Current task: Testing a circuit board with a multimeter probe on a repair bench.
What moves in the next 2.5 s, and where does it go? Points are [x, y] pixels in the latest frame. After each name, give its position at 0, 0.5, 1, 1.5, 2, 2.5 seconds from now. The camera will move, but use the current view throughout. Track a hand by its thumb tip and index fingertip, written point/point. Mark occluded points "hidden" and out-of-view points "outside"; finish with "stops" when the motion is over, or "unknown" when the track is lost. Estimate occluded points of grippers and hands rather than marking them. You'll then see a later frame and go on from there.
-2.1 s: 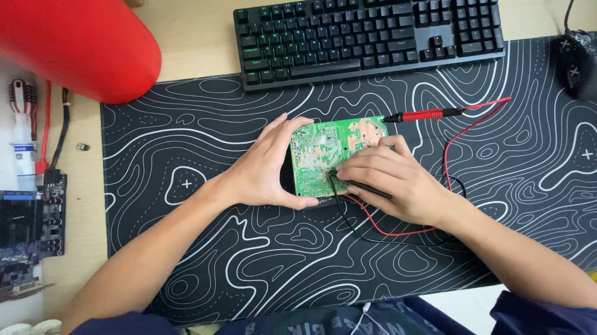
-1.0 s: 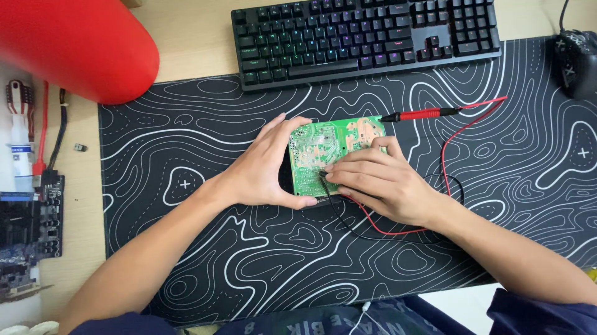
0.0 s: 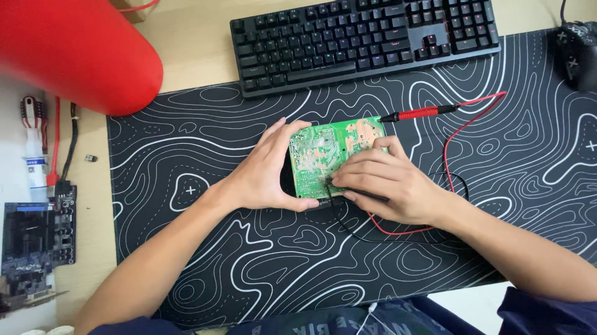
black multimeter probe: [362, 192] [381, 185] [388, 186] [394, 185] [340, 198] [310, 185]
left hand: [312, 212]/[308, 126] [313, 213]/[308, 126] [312, 211]/[308, 126] [313, 217]/[310, 128] [350, 201]/[352, 183] [334, 188]/[330, 179]
right hand: [342, 191]/[333, 184] [357, 185]/[357, 183] [365, 184]/[367, 188] [369, 180]/[375, 185] [354, 205]/[342, 197] [456, 145]/[499, 100]

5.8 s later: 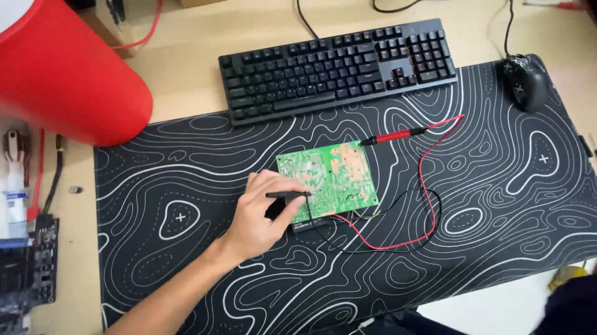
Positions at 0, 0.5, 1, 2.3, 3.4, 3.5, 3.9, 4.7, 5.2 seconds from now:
black multimeter probe: [287, 195] [287, 185] [289, 191] [296, 203] [290, 187] [287, 185] [281, 179] [286, 187] [292, 194]
left hand: [301, 198]/[306, 191] [301, 190]/[304, 185] [303, 197]/[306, 191] [312, 206]/[313, 196] [303, 195]/[306, 188] [300, 193]/[304, 185] [295, 186]/[297, 178] [300, 192]/[304, 183] [305, 199]/[307, 190]

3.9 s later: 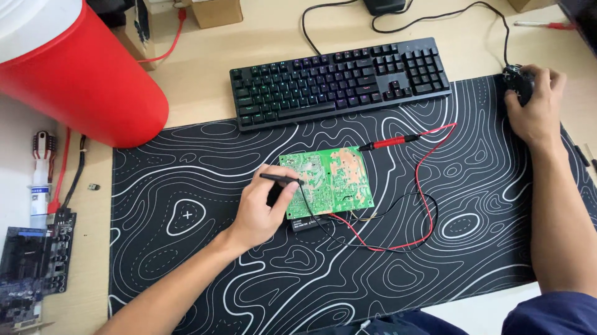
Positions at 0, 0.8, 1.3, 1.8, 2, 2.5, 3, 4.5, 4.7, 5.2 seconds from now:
black multimeter probe: [281, 179] [285, 187] [290, 193] [288, 191] [292, 195] [297, 202] [290, 194] [279, 175] [282, 174] [285, 176]
left hand: [293, 186]/[295, 178] [298, 192]/[301, 184] [302, 198]/[304, 190] [299, 195]/[301, 188] [304, 201]/[307, 191] [309, 207]/[311, 197] [303, 199]/[307, 192] [293, 181]/[298, 177] stops

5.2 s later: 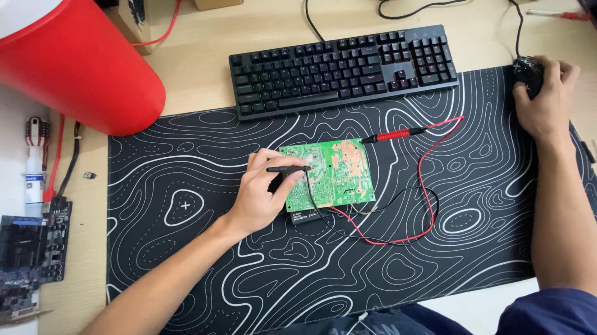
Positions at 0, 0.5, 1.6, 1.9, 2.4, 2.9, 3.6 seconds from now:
black multimeter probe: [287, 168] [297, 184] [300, 193] [301, 193] [301, 194] [300, 190] [297, 187]
left hand: [300, 174]/[304, 166] [310, 190]/[315, 180] [313, 199]/[317, 192] [314, 199]/[317, 193] [313, 201]/[319, 197] [312, 197]/[316, 192] [309, 194]/[314, 189]

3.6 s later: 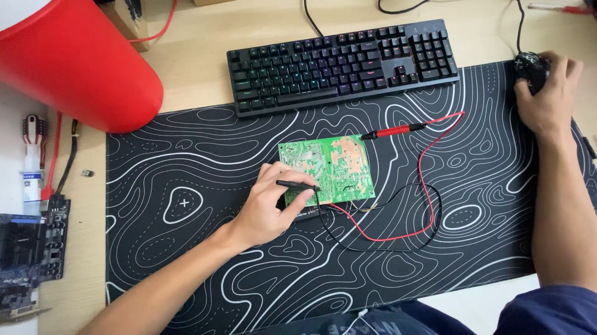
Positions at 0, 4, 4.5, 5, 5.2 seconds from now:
black multimeter probe: [297, 185] [362, 183] stops
right hand: [522, 82]/[542, 56] [353, 187]/[350, 181] [356, 190]/[351, 182] [356, 191]/[350, 183] [350, 192]/[349, 184]

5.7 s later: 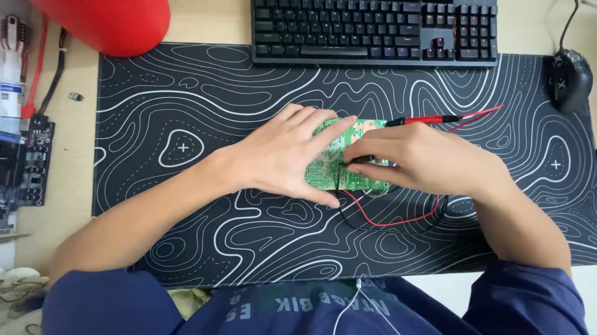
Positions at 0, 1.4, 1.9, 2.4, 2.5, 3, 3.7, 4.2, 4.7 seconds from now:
black multimeter probe: [360, 160] [278, 133] [265, 108] [273, 109] [269, 102] [270, 101] [312, 160] [304, 156] [311, 164]
left hand: [338, 206]/[353, 119] [300, 142]/[304, 137] [288, 117]/[292, 110] [291, 118]/[296, 114] [288, 114]/[294, 111] [287, 114]/[294, 109] [325, 170]/[331, 162] [320, 166]/[323, 164] [326, 169]/[330, 161]
right hand: [357, 175]/[346, 163] [399, 171]/[400, 167] [391, 171]/[391, 177] [388, 176]/[399, 184] [387, 176]/[401, 184] [385, 177]/[400, 185] [388, 174]/[376, 172] [393, 174]/[378, 172] [392, 174]/[385, 177]

